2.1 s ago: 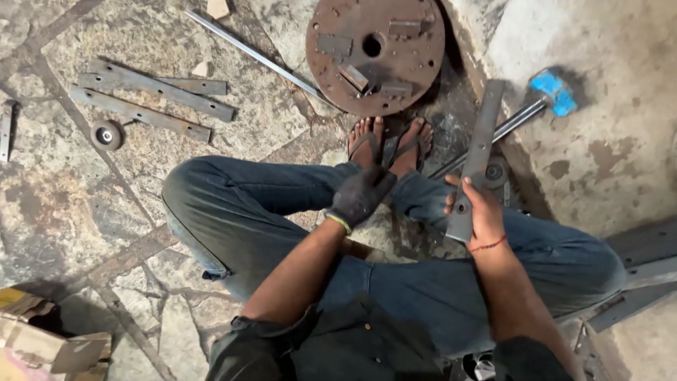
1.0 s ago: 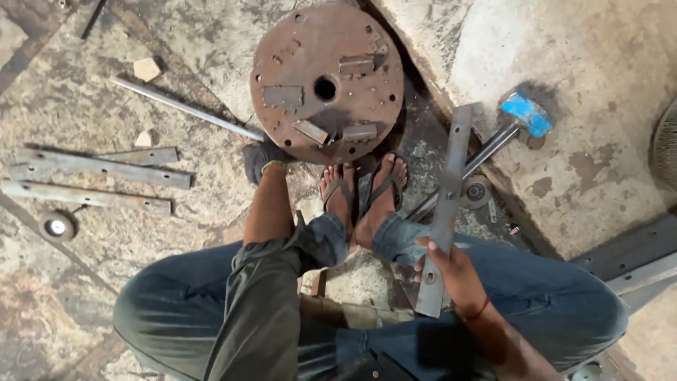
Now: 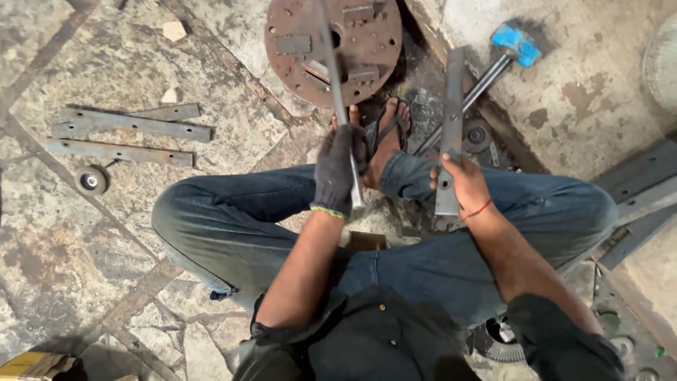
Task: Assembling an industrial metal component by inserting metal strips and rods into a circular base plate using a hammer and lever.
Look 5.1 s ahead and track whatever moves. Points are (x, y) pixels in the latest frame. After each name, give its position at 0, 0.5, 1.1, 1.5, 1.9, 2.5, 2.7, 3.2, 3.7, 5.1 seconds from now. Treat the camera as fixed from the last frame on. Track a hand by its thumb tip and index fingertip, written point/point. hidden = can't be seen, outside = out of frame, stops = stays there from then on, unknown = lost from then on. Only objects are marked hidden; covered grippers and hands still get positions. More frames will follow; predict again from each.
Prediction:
flat steel strip with holes: (452, 129) (443, 114) (429, 126) (419, 127) (426, 145) (392, 122) (396, 120) stops
long square steel rod: (338, 101) (367, 114) (382, 113) (378, 118) (374, 123) stops
left hand: (346, 126)/(358, 137) (383, 153)/(389, 164) (390, 152)/(393, 163) (391, 156)/(390, 166) (381, 153)/(388, 166) (377, 150)/(384, 147) (377, 148)/(386, 146) (376, 152)/(383, 149) (380, 145)/(388, 143) (380, 147)/(388, 151)
right hand: (443, 157)/(433, 159) (441, 154)/(428, 154) (425, 162)/(418, 166) (419, 164)/(412, 170) (427, 159)/(421, 161) (398, 161)/(395, 158) (398, 161)/(397, 154) (398, 165)/(395, 160) (401, 156)/(401, 150) (396, 160)/(396, 153)

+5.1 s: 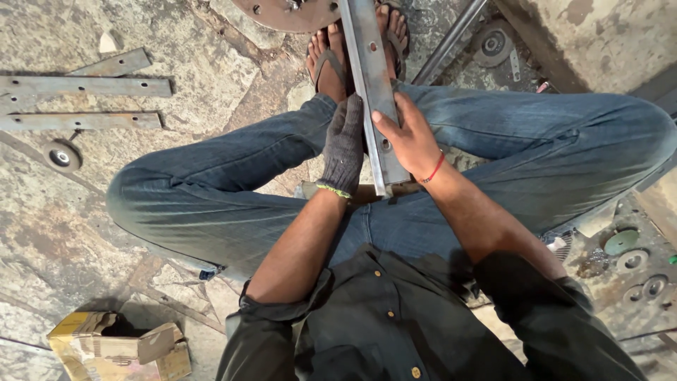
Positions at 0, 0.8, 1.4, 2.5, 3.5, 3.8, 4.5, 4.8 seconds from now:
flat steel strip with holes: (373, 59) (380, 55) (374, 57) (371, 58) (370, 57) (372, 58) (373, 56) (388, 52)
right hand: (373, 116)/(376, 103) (384, 112)/(383, 98) (385, 105)/(388, 105) (379, 113)/(383, 108) (376, 110)/(384, 104) (377, 111)/(384, 106) (380, 110)/(385, 104) (391, 108)/(396, 95)

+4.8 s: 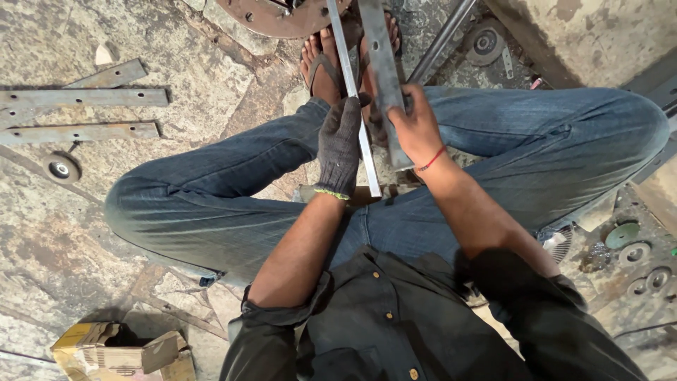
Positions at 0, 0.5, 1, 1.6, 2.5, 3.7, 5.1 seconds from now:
right hand: (385, 108)/(390, 96) (381, 107)/(380, 103) stops

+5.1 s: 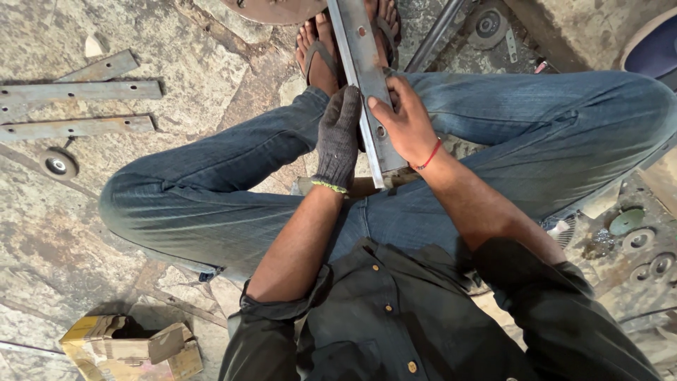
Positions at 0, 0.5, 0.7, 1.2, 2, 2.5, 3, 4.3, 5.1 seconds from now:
flat steel strip with holes: (364, 47) (365, 47) (365, 49) (365, 49) (363, 47) (365, 52) (365, 53) (358, 49) (347, 36)
long square steel rod: (347, 57) (347, 58) (347, 59) (349, 63) (347, 60) (349, 63) (351, 68) (341, 65) (171, 68)
left hand: (351, 93)/(359, 87) (351, 93)/(360, 89) (351, 94)/(360, 90) (352, 93)/(361, 88) (351, 93)/(358, 88) (353, 96)/(360, 92) (353, 95)/(359, 92) (358, 95)/(361, 90) (220, 80)/(225, 81)

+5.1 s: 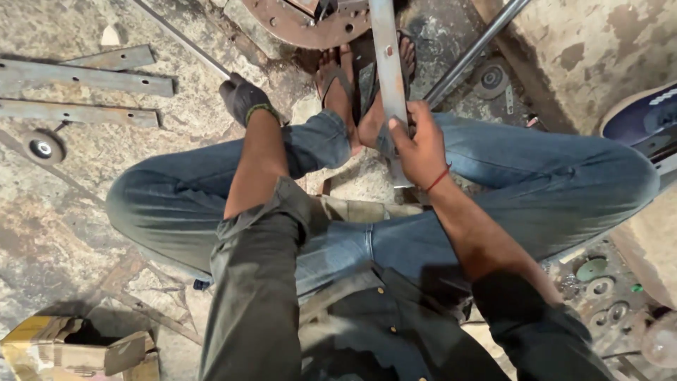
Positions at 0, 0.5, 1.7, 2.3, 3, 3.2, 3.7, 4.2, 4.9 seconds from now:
flat steel strip with holes: (389, 61) (389, 50) (381, 24) (375, 27) (373, 22) (378, 30) (375, 39) (364, 22) (371, 5)
blue-headed sledgehammer with steel handle: (481, 44) (481, 44) (446, 49) (421, 73) (413, 43) (400, 24) (419, 21) (396, 53) (400, 50)
left hand: (237, 74)/(240, 76) (361, 83)/(352, 58) (389, 99)/(392, 89) (392, 99)/(393, 91) (388, 94)/(382, 91) (385, 105)/(379, 108) (386, 113)/(384, 122) (387, 101)/(383, 102) (388, 80)/(384, 74)
right hand: (391, 123)/(399, 111) (390, 96)/(399, 82) (427, 96)/(430, 109) (403, 130)/(405, 130) (392, 128)/(397, 125) (383, 106)/(387, 102) (390, 109)/(395, 104) (387, 123)/(390, 124) (385, 127)/(388, 126)

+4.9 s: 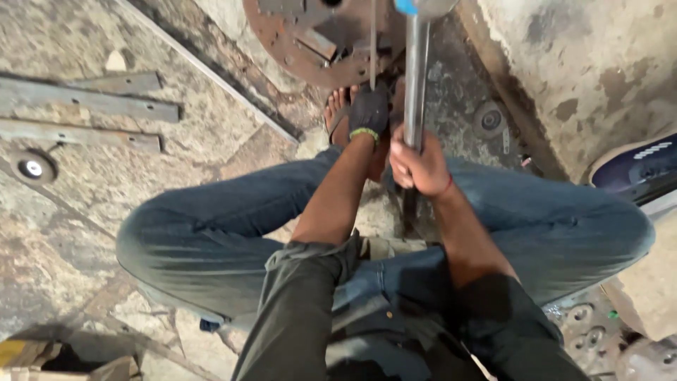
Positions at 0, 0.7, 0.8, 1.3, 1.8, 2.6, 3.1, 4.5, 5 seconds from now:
flat steel strip with holes: (373, 30) (382, 39) (378, 35) (366, 27) (370, 49) (392, 50) (393, 65) (392, 70) (390, 72)
long square steel rod: (207, 70) (207, 70) (207, 70) (207, 70) (207, 70) (177, 14) outside (396, 57) (397, 58)
blue-headed sledgehammer with steel handle: (415, 76) (417, 28) (421, 49) (525, 46) (521, 43) (498, 22) stops
left hand: (387, 100)/(383, 95) (395, 120)/(398, 127) (398, 114)/(401, 119) (382, 117)/(384, 109) (386, 106)/(383, 94) (253, 57)/(247, 73) (264, 21)/(263, 38) (379, 108)/(376, 93) (374, 106)/(375, 93)
right hand: (395, 148)/(398, 147) (395, 102)/(396, 98) (397, 103)/(401, 102) (475, 65)/(480, 75) (452, 56)/(468, 47) (392, 76)/(396, 75) (392, 80)/(398, 86) (388, 92)/(392, 95) (386, 95)/(391, 98)

